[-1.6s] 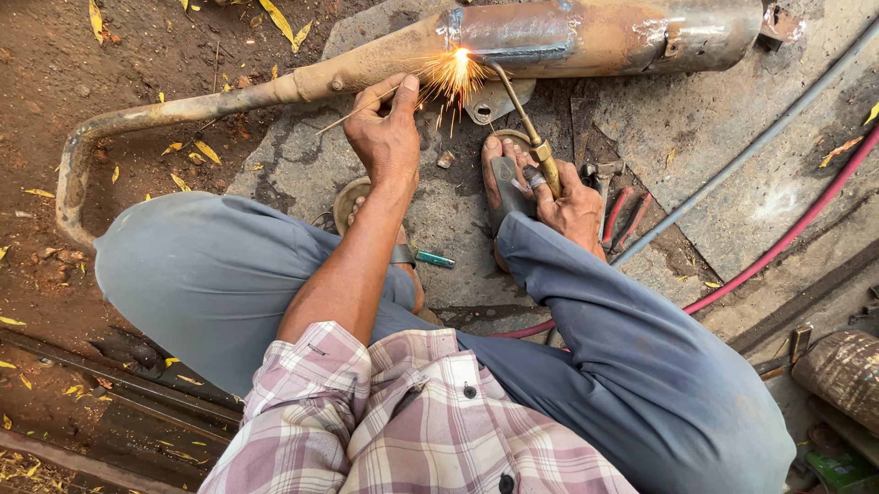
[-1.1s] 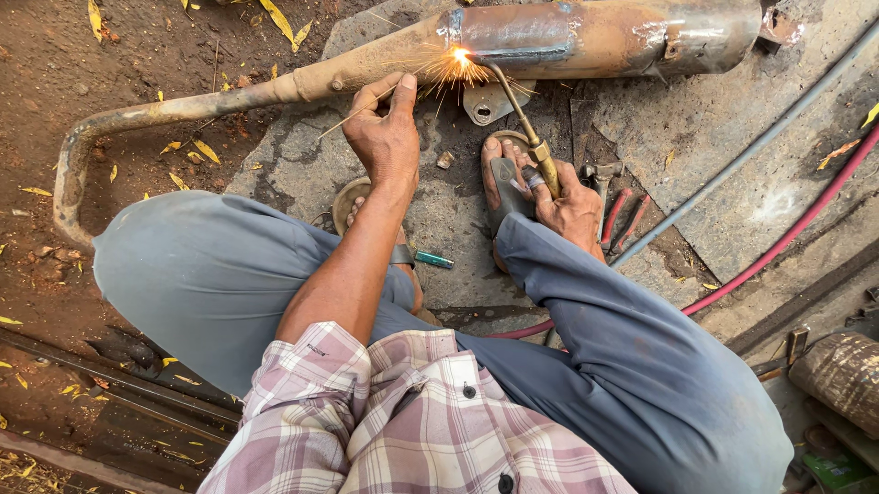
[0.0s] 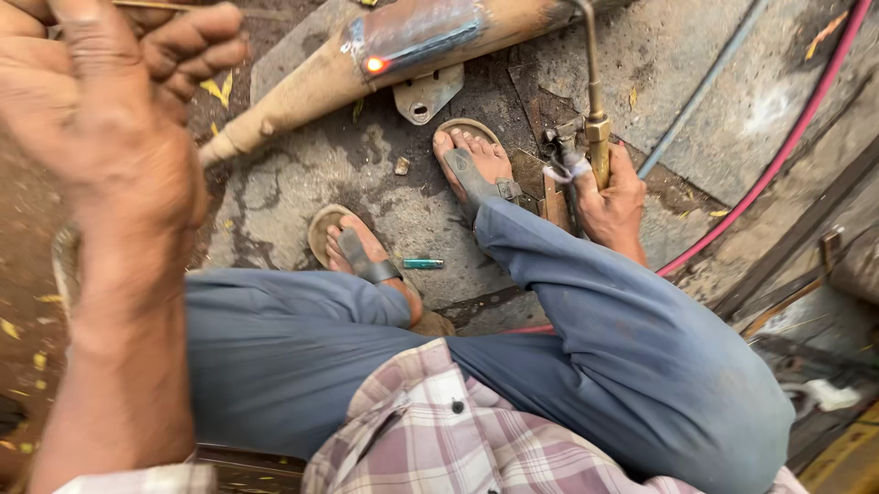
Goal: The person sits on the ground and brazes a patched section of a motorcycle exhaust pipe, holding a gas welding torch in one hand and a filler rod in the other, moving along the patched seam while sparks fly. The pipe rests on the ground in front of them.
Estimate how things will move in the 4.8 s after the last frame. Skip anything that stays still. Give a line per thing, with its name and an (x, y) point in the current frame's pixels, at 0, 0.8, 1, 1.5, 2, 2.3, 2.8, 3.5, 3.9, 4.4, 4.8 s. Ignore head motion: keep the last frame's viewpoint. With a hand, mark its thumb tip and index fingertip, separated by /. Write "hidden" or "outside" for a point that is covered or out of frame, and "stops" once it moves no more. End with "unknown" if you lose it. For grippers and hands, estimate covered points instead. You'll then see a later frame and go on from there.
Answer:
brass gas welding torch: (597, 130) (564, 105) (563, 101) (552, 100) (555, 92) (556, 88) stops
thin metal filler rod: (172, 7) outside outside outside outside outside stops
left hand: (101, 3)/outside outside outside outside outside outside outside outside stops
right hand: (576, 157)/(590, 151) (551, 137)/(572, 136) (554, 137)/(574, 141) (544, 134)/(566, 144) (553, 127)/(563, 108) (554, 124)/(566, 103) (553, 121)/(566, 102) (553, 122)/(566, 100) (552, 122)/(565, 101) (552, 121)/(564, 99) (556, 119)/(568, 95)

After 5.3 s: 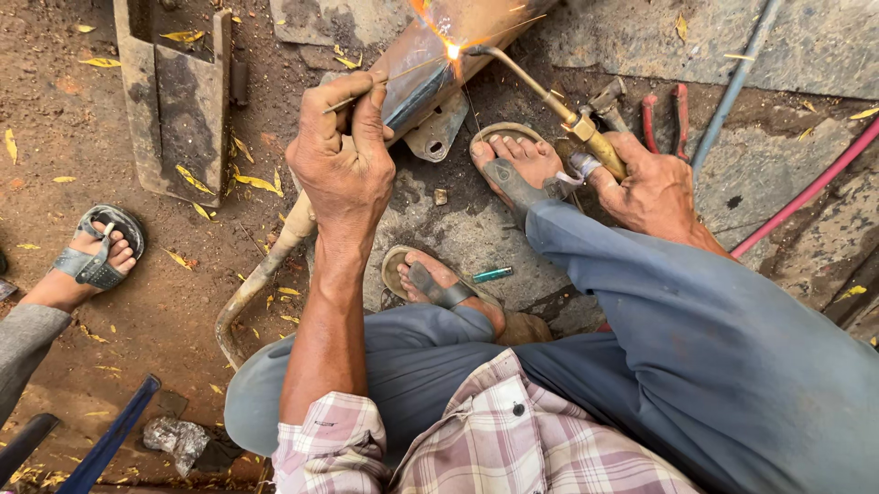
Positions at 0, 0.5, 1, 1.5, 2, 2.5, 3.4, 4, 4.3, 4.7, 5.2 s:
thin metal filler rod: (385, 82) (383, 79) (376, 77) (370, 73) (364, 71) (361, 70) (352, 62) stops
left hand: (379, 89)/(367, 81) (376, 87)/(362, 79) (371, 81)/(358, 77) (365, 76)/(352, 68) (361, 74)/(348, 66) (358, 72)/(345, 64) (342, 65)/(327, 53) stops

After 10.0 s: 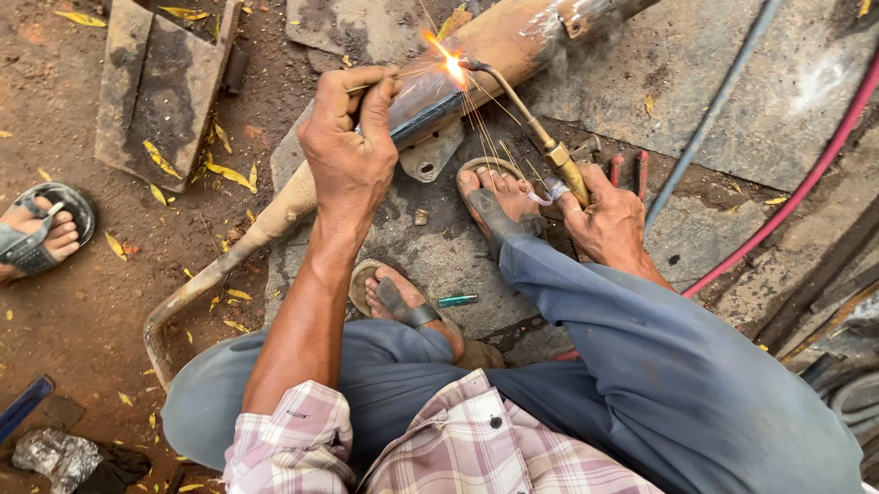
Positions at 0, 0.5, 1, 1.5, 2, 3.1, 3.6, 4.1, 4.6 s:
brass gas welding torch: (558, 155) (555, 152) (555, 152) (555, 150) (613, 119) (585, 102) (582, 104) stops
thin metal filler rod: (397, 77) (396, 75) (396, 74) (396, 73) (386, 72) (364, 49) (361, 48) (368, 52) (369, 54)
left hand: (384, 81)/(381, 73) (384, 81)/(378, 74) (387, 82)/(381, 72) (387, 79)/(381, 72) (378, 76)/(372, 72) (328, 45)/(327, 34) (326, 45)/(323, 32) (330, 54)/(324, 36) (332, 55)/(328, 40)
right hand: (563, 194)/(570, 169) (561, 191)/(569, 168) (561, 191)/(571, 168) (559, 188)/(570, 167) (607, 160)/(620, 143) (610, 145)/(617, 127) (606, 147)/(614, 127) stops

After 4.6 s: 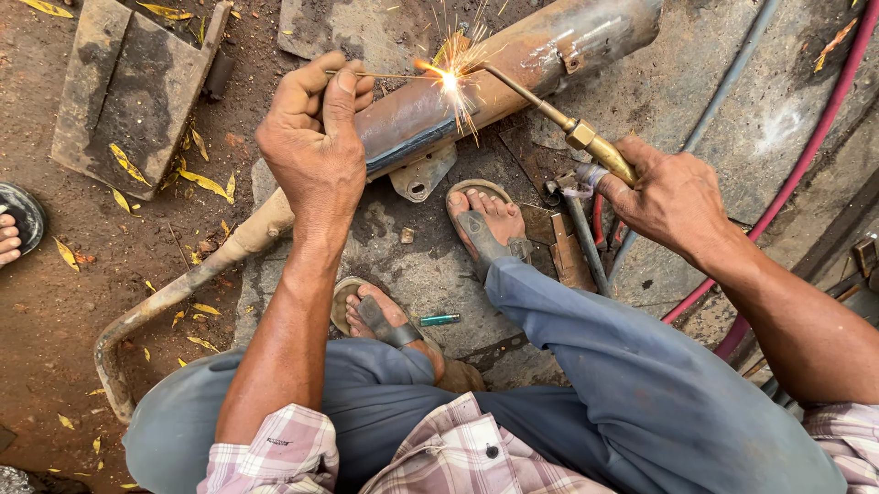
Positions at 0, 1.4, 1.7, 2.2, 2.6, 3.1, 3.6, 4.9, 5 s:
left hand: (346, 74)/(340, 58) (349, 72)/(344, 56) (351, 73)/(346, 58) (352, 76)/(347, 60) stops

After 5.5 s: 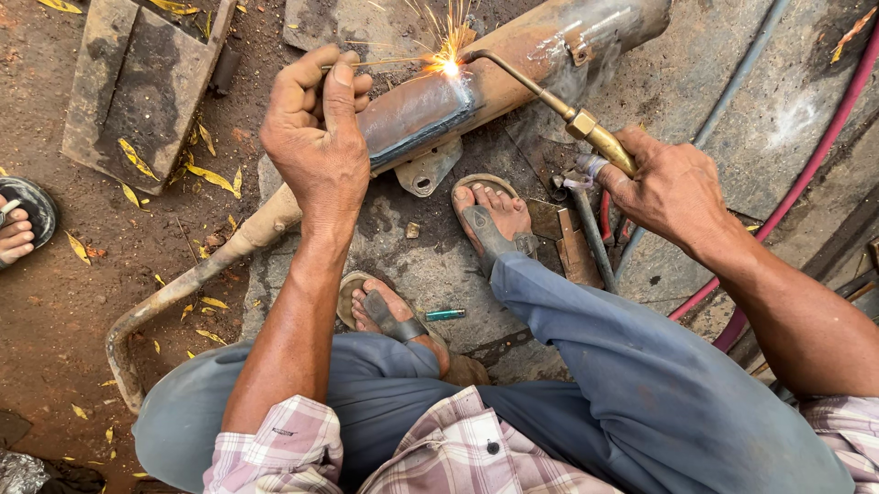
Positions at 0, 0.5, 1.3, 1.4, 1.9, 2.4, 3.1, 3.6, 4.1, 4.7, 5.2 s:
brass gas welding torch: (581, 123) (580, 125) (580, 124) (580, 125) (581, 125) (606, 119) (508, 214) (497, 225) stops
thin metal filler rod: (380, 62) (389, 66) (392, 69) (391, 70) (393, 69) (338, 138) (266, 226) (284, 231) (277, 235) (281, 234) (290, 225)
left hand: (345, 68)/(337, 52) (358, 75)/(350, 62) (358, 76)/(353, 63) (358, 75)/(352, 62) (360, 75)/(353, 65) (308, 54)/(296, 58) (240, 244)/(237, 233) (262, 242)/(256, 238) (256, 244)/(247, 241) (258, 244)/(249, 242) (262, 243)/(256, 235)
right hand: (606, 172)/(615, 152) (603, 172)/(614, 154) (603, 170)/(611, 151) (605, 170)/(614, 152) (605, 169)/(616, 152) (606, 162)/(614, 141) (522, 228)/(519, 197) (503, 241)/(508, 217) stops

